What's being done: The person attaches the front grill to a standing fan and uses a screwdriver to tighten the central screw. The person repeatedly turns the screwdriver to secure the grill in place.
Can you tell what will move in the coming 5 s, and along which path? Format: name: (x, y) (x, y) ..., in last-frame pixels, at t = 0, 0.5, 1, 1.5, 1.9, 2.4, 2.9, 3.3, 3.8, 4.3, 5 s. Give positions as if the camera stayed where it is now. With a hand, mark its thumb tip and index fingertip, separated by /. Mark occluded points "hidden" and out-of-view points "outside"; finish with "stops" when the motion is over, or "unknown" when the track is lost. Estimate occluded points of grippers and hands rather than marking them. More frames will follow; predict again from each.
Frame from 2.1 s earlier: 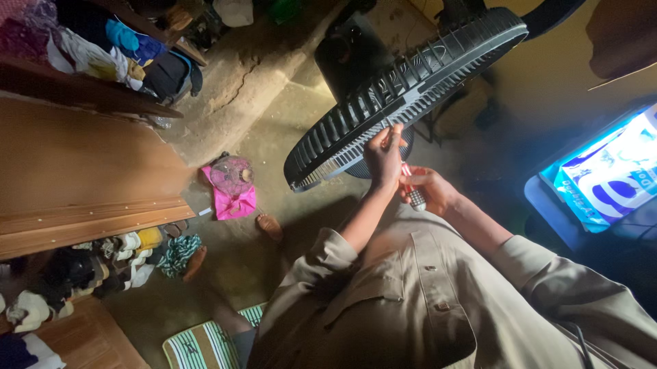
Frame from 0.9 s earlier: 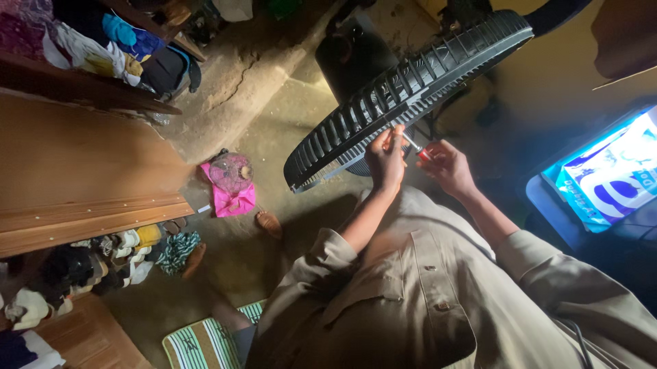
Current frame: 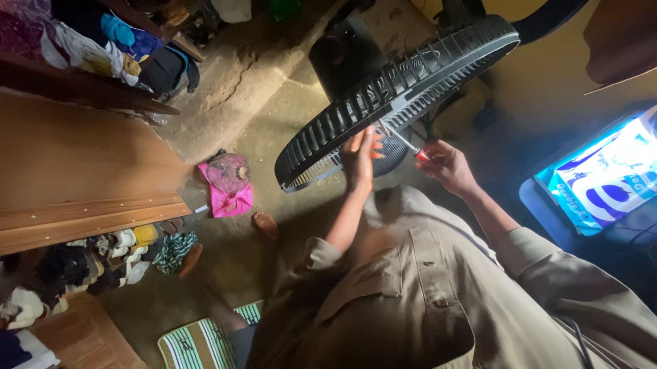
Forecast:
red-handled screwdriver: (417, 152) (425, 154) (397, 160) (386, 160) (381, 150) (367, 138) (360, 136) (356, 137) (346, 141) (346, 138) (336, 137)
black standing fan with round grill: (388, 103) (364, 99) (351, 94) (354, 91) (344, 80) (342, 76) (346, 76) (347, 76) (343, 76) stops
left hand: (369, 131)/(373, 129) (345, 134)/(336, 120) (297, 155)/(280, 167) (261, 142)/(263, 144) (256, 137)/(260, 138) (253, 130)/(258, 132) (257, 132)/(262, 133) (259, 133)/(262, 134) (257, 131)/(261, 131) (317, 154)/(324, 158) (332, 114)/(336, 117)
right hand: (420, 166)/(422, 155) (426, 171)/(431, 159) (401, 177)/(401, 164) (392, 176)/(393, 165) (385, 164)/(387, 160) (373, 151)/(374, 152) (368, 148)/(367, 153) (367, 146)/(362, 156) (360, 154)/(353, 159) (365, 145)/(350, 159) (338, 161)/(331, 165)

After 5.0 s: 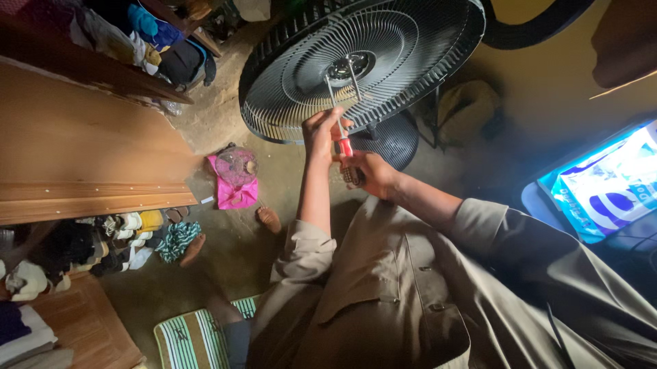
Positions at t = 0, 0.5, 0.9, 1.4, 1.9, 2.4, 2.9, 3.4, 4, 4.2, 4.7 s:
red-handled screwdriver: (342, 133) (341, 134) (340, 134) (341, 135) (335, 137) (337, 136) (333, 141) (329, 135) stops
left hand: (338, 110)/(342, 113) (336, 110)/(341, 110) (336, 108)/(336, 109) (335, 105)/(343, 111) (328, 108)/(344, 117) (332, 140)/(349, 151) (338, 147)/(341, 160) (336, 143)/(332, 150) (338, 138)/(322, 144) (331, 140)/(321, 153) (337, 140)/(329, 154)
right hand: (343, 157)/(335, 161) (353, 144)/(342, 152) (352, 153)/(342, 154) (344, 151)/(334, 157) (338, 165)/(333, 168) (368, 130)/(360, 124) (351, 99)/(347, 107) (354, 91)/(348, 98) stops

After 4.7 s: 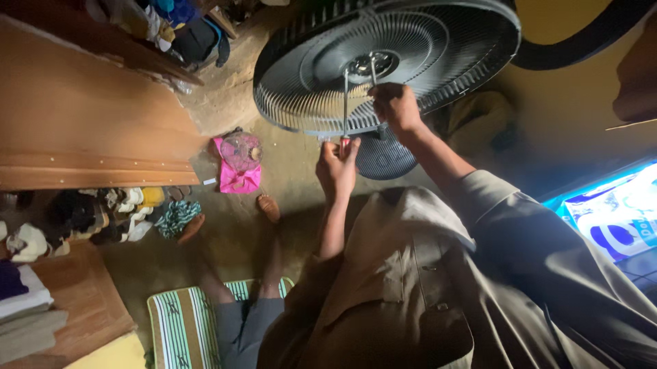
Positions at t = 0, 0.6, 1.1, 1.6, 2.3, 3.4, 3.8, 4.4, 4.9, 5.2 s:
red-handled screwdriver: (345, 132) (342, 133) (345, 132) (353, 129) (357, 130) (366, 136) (375, 136) (377, 135) (382, 132) (383, 134)
black standing fan with round grill: (372, 67) (367, 66) (363, 67) (372, 65) (372, 65) (371, 71) (384, 71) stops
left hand: (356, 140)/(345, 153) (344, 140)/(344, 152) (353, 142)/(344, 143) (353, 132)/(362, 132) (355, 124)/(359, 125) (365, 94)/(379, 87) (382, 95)/(392, 89) (382, 94)/(392, 90) (384, 95)/(393, 91) (380, 91)/(391, 93)
right hand: (375, 91)/(369, 96) (371, 92)/(365, 96) (374, 103)/(375, 109) (360, 174)/(359, 158) (367, 165)/(363, 163) (372, 154)/(370, 156) (388, 149)/(374, 157) (384, 147)/(377, 161) (392, 143)/(384, 160) (388, 150)/(385, 159)

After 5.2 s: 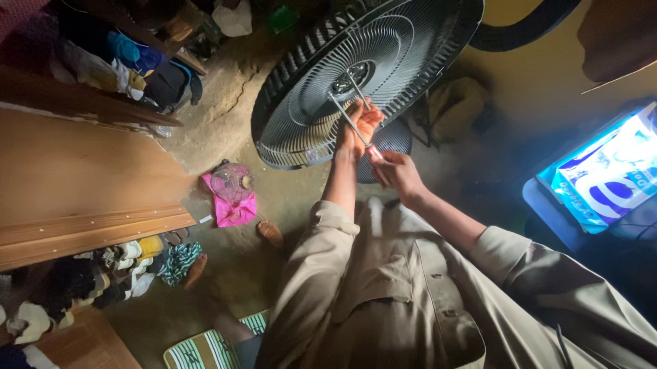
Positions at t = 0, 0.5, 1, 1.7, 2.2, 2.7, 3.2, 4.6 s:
red-handled screwdriver: (365, 141) (353, 141) (351, 144) (350, 154) (348, 152) (346, 162) (342, 154) (349, 148)
left hand: (355, 100)/(366, 100) (339, 113)/(344, 111) (335, 109)/(340, 110) (333, 113)/(331, 110) (333, 107)/(328, 105) (330, 111)/(329, 116) (336, 102)/(329, 106) (341, 105)/(337, 116)
right hand: (374, 156)/(372, 165) (369, 153)/(363, 164) (353, 160)/(355, 169) (358, 170)/(352, 176) (356, 169)/(349, 170) (349, 174)/(339, 177) (354, 186)/(338, 172) (352, 182)/(346, 174)

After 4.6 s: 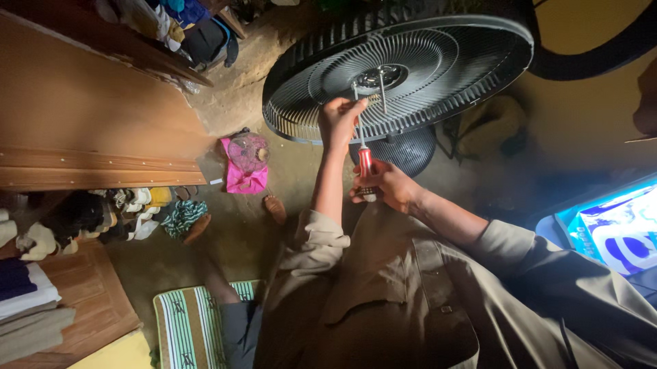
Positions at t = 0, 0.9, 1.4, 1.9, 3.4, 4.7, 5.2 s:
red-handled screwdriver: (363, 145) (376, 149) (389, 155) (432, 177) (443, 143) (526, 26) hidden
black standing fan with round grill: (380, 79) (386, 86) (395, 97) (402, 99) (401, 55) (393, 35) (393, 38)
left hand: (366, 100)/(359, 110) (370, 108)/(369, 101) (381, 121)/(381, 112) (392, 128)/(405, 129) (411, 78)/(413, 79) (404, 56)/(406, 59) (405, 60)/(408, 59)
right hand: (358, 178)/(354, 169) (381, 175)/(374, 167) (394, 188)/(387, 176) (430, 203)/(424, 189) (444, 170)/(439, 154) (564, 31)/(555, 17) (531, 12)/(535, 6)

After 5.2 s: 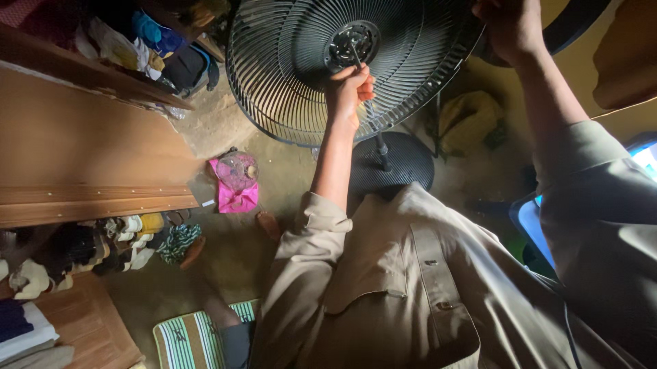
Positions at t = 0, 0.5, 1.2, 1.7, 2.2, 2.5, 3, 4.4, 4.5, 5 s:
red-handled screwdriver: hidden hidden hidden hidden (442, 84) (426, 95) (426, 94) (415, 137) (418, 140) (428, 145)
black standing fan with round grill: (352, 47) (354, 45) (352, 46) (353, 47) (355, 45) (357, 47) (359, 51) (363, 88) (366, 93) (375, 101)
left hand: (365, 67)/(368, 66) (365, 66)/(367, 66) (365, 66)/(369, 66) (366, 68)/(368, 67) (366, 66)/(370, 65) (367, 67)/(371, 67) (371, 71)/(374, 70) (378, 114)/(379, 105) (381, 120)/(382, 111) (387, 126)/(392, 118)
right hand: (478, 10)/(480, 4) outside outside/(477, 1) (473, 7)/outside (448, 105)/(445, 89) (433, 119)/(435, 94) (431, 118)/(437, 94) (431, 151)/(422, 155) (432, 153)/(427, 157) (439, 163)/(438, 163)

